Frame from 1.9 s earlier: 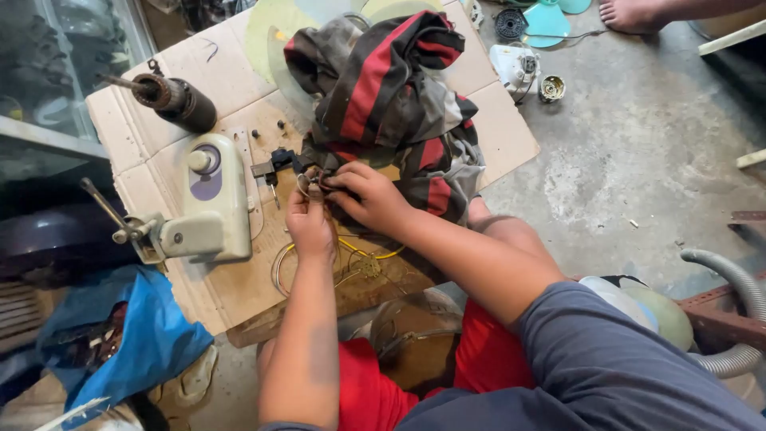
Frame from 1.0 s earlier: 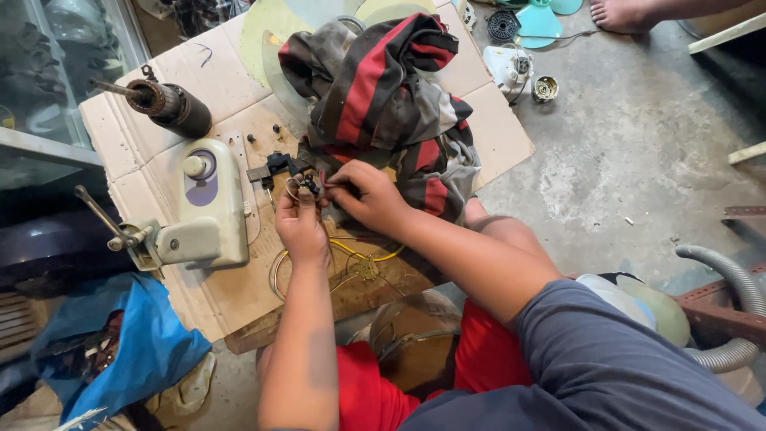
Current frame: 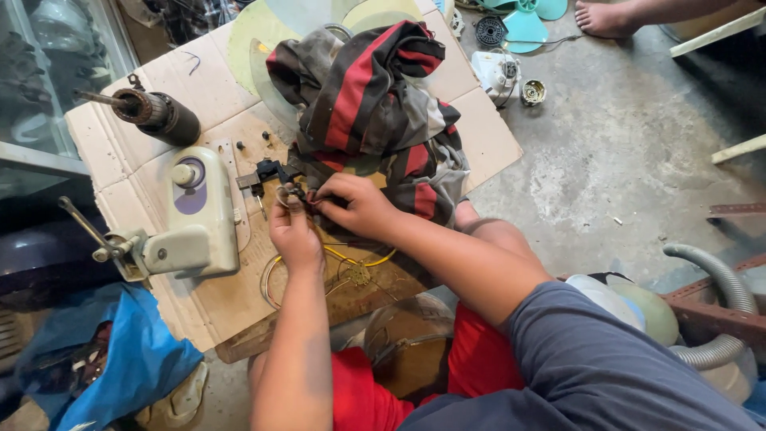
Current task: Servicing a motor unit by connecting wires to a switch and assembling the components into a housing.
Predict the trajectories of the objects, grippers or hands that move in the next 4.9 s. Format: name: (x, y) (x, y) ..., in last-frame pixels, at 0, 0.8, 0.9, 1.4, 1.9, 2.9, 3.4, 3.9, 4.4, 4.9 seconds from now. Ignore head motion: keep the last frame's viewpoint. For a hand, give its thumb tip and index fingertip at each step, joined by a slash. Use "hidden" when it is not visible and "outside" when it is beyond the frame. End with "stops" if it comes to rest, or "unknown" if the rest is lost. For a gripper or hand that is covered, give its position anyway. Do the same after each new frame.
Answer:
small black rotary switch with white wire: (294, 192) (298, 189) (298, 188) (292, 190) (291, 188) (306, 191) (301, 198) (302, 198) (310, 193) (301, 190)
left hand: (291, 199)/(289, 187) (302, 194)/(295, 184) (299, 196)/(294, 186) (288, 192)/(284, 183) (292, 194)/(286, 183) (298, 197)/(308, 190) (293, 199)/(300, 193) (291, 197)/(291, 186) (316, 199)/(311, 189) (295, 196)/(299, 186)
right hand: (319, 203)/(316, 201) (318, 200)/(317, 192) (320, 201)/(317, 196) (315, 206)/(312, 203) (318, 194)/(313, 186) (317, 198)/(315, 191) (328, 170)/(326, 169) (311, 202)/(301, 182) (320, 183)/(309, 187) (346, 152)/(336, 155)

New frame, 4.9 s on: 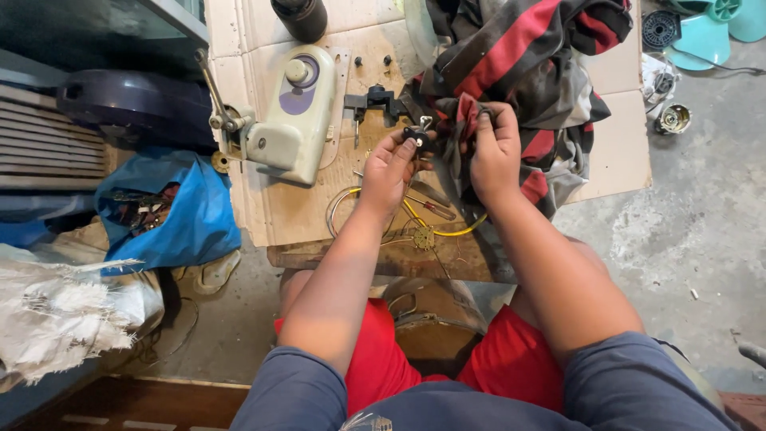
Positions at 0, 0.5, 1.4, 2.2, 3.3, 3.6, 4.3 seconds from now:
black, grey and red striped cloth: (517, 84) (517, 87) (512, 84) (511, 104) (511, 100) (514, 93) (514, 93)
left hand: (410, 140)/(416, 131) (417, 146)/(419, 138) (420, 146)/(420, 136) (418, 157)/(417, 136) (406, 150)/(410, 133) (397, 146)/(411, 135) (397, 143)/(415, 138)
right hand: (485, 114)/(473, 113) (435, 144)/(436, 140) (427, 151)/(427, 130) (436, 162)/(433, 143) (463, 130)/(463, 129) (453, 140)/(448, 122) (438, 145)/(461, 154)

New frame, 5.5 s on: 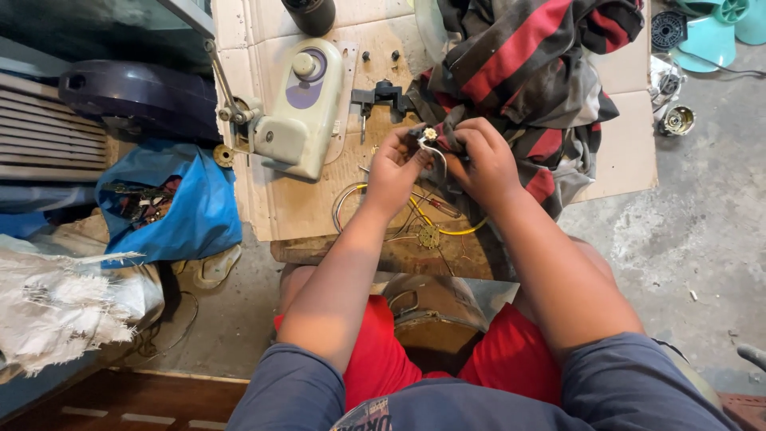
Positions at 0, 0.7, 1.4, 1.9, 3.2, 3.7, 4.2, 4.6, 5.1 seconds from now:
small black rotary switch with white wire: (426, 136) (418, 130) (417, 128) (432, 142) (432, 151) stops
black, grey and red striped cloth: (524, 84) (528, 81) (534, 80) (538, 73) (526, 86) stops
left hand: (428, 150)/(421, 127) (420, 143)/(410, 119) (424, 140)/(419, 116) (427, 147)/(431, 129) (429, 155)/(431, 139) (429, 157)/(423, 135) (425, 152)/(430, 139) stops
right hand: (442, 144)/(451, 137) (434, 152)/(437, 139) (465, 133)/(456, 127) (448, 140)/(441, 137) (452, 150)/(445, 159) (464, 134)/(457, 116) (439, 147)/(441, 138) (438, 156)/(460, 154) (444, 150)/(446, 144)

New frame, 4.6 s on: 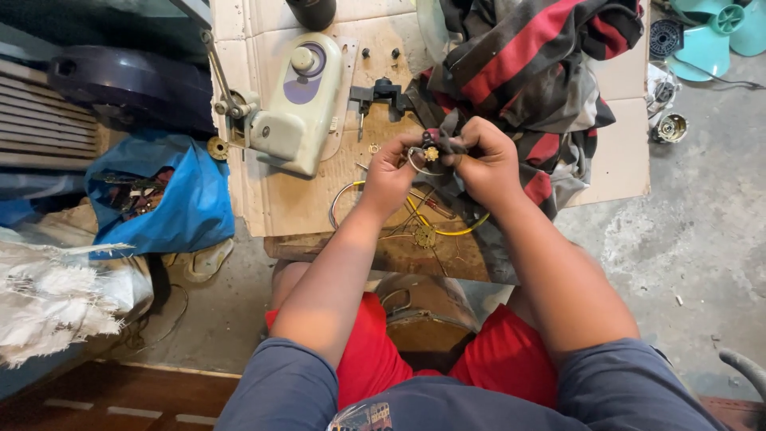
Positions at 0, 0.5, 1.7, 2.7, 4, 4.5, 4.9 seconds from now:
right hand: (437, 155)/(459, 154) (443, 150)/(445, 144) (443, 153)/(438, 151) (440, 151)/(445, 146) (445, 144)/(446, 143) (473, 137)/(444, 132) (434, 157)/(442, 148)

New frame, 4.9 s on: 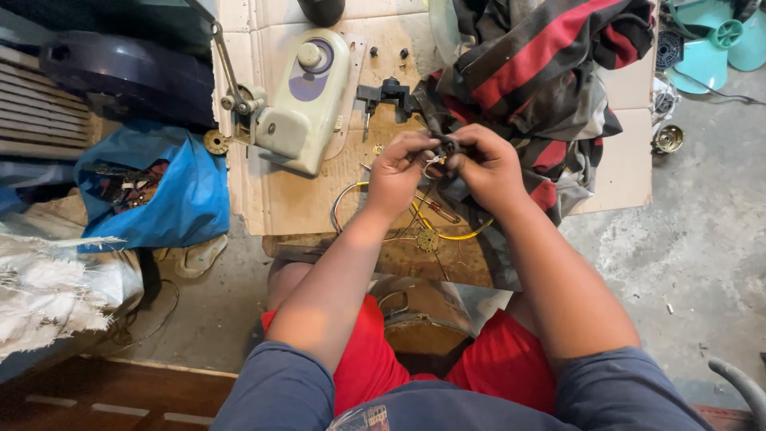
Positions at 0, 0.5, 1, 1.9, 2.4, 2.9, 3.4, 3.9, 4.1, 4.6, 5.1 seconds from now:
small black rotary switch with white wire: (439, 150) (439, 145) (436, 143) (436, 143) (429, 141) (434, 146) (436, 139) (441, 142) (444, 148) (443, 154) (426, 133)
left hand: (431, 149)/(436, 139) (440, 155)/(441, 130) (436, 150)/(433, 132) (430, 148)/(435, 145) (429, 148)/(434, 141) (431, 147)/(437, 141) (425, 143)/(433, 135) (437, 148)/(437, 138) (441, 155)/(441, 142) (445, 161)/(443, 149) (419, 137)/(421, 129)
right hand: (441, 158)/(449, 149) (442, 148)/(454, 126) (443, 151)/(457, 150) (443, 151)/(464, 154) (441, 157)/(444, 135) (443, 158)/(452, 152) (463, 143)/(458, 136) (460, 152)/(459, 140) (458, 164)/(456, 156) (452, 171)/(453, 168) (454, 147)/(449, 137)

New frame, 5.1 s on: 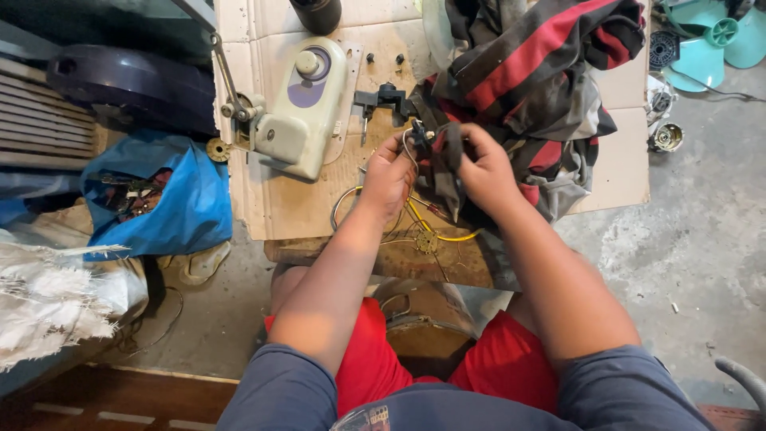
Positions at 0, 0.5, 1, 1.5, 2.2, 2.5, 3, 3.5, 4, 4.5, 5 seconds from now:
small black rotary switch with white wire: (421, 136) (431, 142) (426, 146) (430, 155) (431, 149) (410, 142) (430, 154) (433, 164) (430, 157) (431, 160) (432, 152)
left hand: (414, 140)/(416, 132) (429, 157)/(427, 139) (432, 157)/(426, 138) (427, 154)/(426, 145) (426, 146)/(423, 141) (408, 135)/(408, 137) (428, 152)/(422, 146) (429, 161)/(432, 150) (424, 157)/(428, 145) stops
right hand: (448, 150)/(443, 140) (442, 154)/(439, 155) (448, 159)/(441, 150) (452, 164)/(458, 166) (453, 147)/(462, 168) (473, 139)/(468, 158) (443, 156)/(444, 161) (440, 171)/(444, 178) (450, 149)/(448, 171) (444, 162)/(440, 172) (455, 143)/(448, 163)

